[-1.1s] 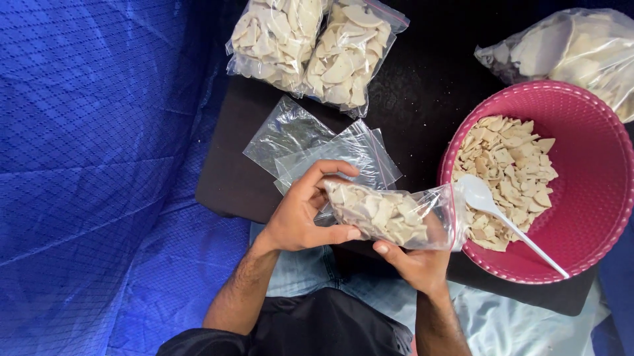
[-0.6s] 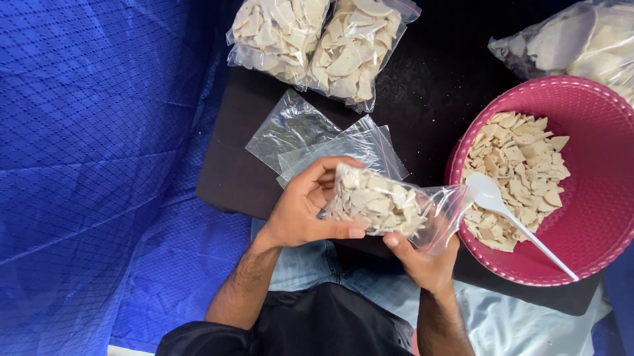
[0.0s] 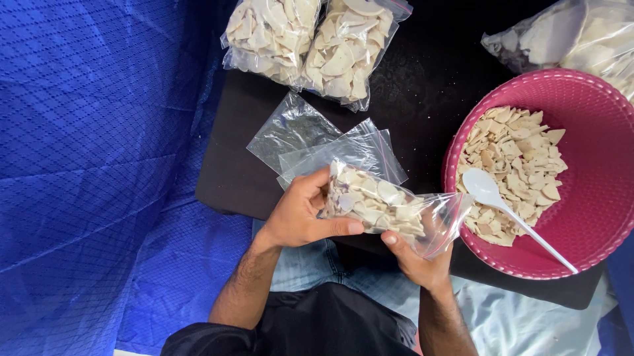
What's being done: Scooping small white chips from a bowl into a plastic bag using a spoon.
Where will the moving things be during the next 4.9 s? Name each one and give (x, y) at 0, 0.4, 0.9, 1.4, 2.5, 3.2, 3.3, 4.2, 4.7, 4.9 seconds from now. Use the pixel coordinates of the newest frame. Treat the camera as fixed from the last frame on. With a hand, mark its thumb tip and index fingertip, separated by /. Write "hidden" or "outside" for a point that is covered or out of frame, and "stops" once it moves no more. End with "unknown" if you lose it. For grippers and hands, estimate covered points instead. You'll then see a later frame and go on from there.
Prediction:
small clear zip bag partly filled with white chips: (392, 208) (385, 210) (382, 199) (380, 207) (367, 203) (360, 198) (361, 197) (369, 205) stops
left hand: (360, 232)/(359, 188) (360, 231)/(357, 174) (354, 222)/(355, 168) (357, 229)/(356, 179) (345, 211)/(349, 172) (333, 203)/(349, 164) (330, 198)/(351, 162) (348, 227)/(362, 175) (354, 227)/(356, 188) (357, 230)/(360, 193)
right hand: (378, 236)/(400, 204) (371, 233)/(392, 208) (377, 228)/(394, 207) (376, 231)/(393, 209) (389, 229)/(406, 215) (377, 240)/(390, 212) (372, 244)/(384, 214) (380, 231)/(396, 212) (378, 234)/(392, 221) (389, 232)/(399, 220)

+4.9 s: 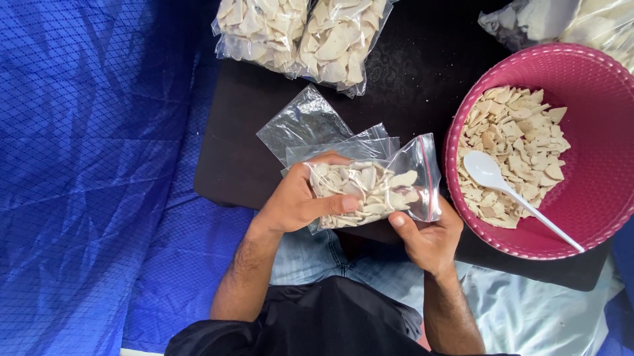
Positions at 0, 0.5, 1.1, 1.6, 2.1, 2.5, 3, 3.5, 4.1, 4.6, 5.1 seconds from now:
small clear zip bag partly filled with white chips: (372, 189) (378, 186) (380, 183) (375, 176) (362, 175) (365, 178) (366, 177) (365, 178) (386, 177) (383, 184) (367, 190)
left hand: (356, 212)/(359, 175) (357, 200)/(360, 148) (354, 192)/(359, 156) (354, 224)/(365, 168) (355, 214)/(357, 153) (356, 209)/(366, 167) (354, 192)/(363, 164) (356, 205)/(357, 161) (358, 189)/(364, 159) (363, 205)/(367, 168) (346, 194)/(352, 172)
right hand: (390, 214)/(400, 201) (385, 215)/(403, 194) (365, 222)/(384, 192) (377, 243)/(397, 181) (388, 206)/(398, 173) (385, 205)/(397, 176) (373, 211)/(394, 178) (385, 204)/(401, 174) (404, 203)/(421, 176) (382, 208)/(395, 184) (375, 214)/(380, 192)

